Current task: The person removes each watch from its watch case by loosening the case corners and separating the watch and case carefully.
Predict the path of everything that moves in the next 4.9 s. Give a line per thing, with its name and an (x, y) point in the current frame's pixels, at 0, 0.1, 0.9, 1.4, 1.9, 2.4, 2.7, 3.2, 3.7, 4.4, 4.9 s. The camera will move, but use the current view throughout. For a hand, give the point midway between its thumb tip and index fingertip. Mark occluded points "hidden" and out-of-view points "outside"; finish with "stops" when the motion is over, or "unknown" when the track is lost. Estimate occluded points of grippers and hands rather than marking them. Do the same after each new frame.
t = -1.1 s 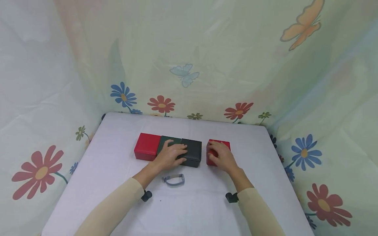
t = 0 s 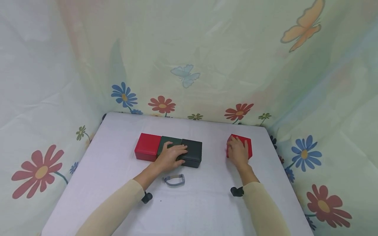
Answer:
right hand: (236, 145) (228, 144) (199, 154) (198, 155) (199, 155) (199, 155) (199, 155) (199, 155) (200, 155) (203, 152) (203, 152)

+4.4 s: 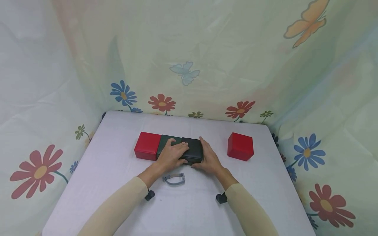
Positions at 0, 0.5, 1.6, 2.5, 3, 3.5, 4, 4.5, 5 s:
left hand: (196, 155) (197, 154) (197, 150) (197, 148) (198, 145) (198, 143) (199, 139) (199, 134) (200, 131)

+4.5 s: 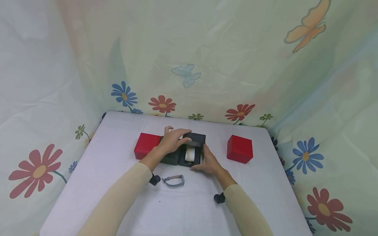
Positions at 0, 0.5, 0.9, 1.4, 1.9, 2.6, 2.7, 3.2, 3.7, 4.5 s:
left hand: (199, 136) (200, 132) (200, 129) (200, 129) (199, 135) (197, 143) (197, 143) (196, 147) (198, 149) (199, 154)

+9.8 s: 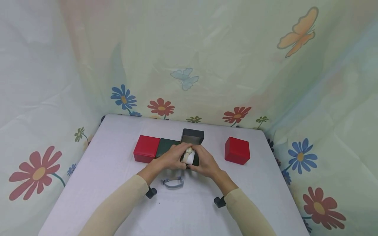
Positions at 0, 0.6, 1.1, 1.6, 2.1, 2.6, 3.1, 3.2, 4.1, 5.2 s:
cream-strap wristwatch: (188, 154) (189, 155) (188, 154) (188, 153) (188, 151) (182, 150) (181, 165) (180, 168) (178, 179) (177, 185)
left hand: (198, 155) (199, 155) (198, 153) (200, 150) (199, 149) (194, 147) (194, 162) (192, 167) (190, 179) (190, 185)

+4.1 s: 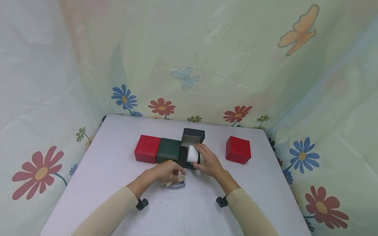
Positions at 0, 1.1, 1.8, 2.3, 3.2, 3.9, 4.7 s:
cream-strap wristwatch: (178, 178) (177, 184) (177, 187) (173, 187) stops
left hand: (191, 179) (191, 185) (190, 188) (195, 172) (199, 156) stops

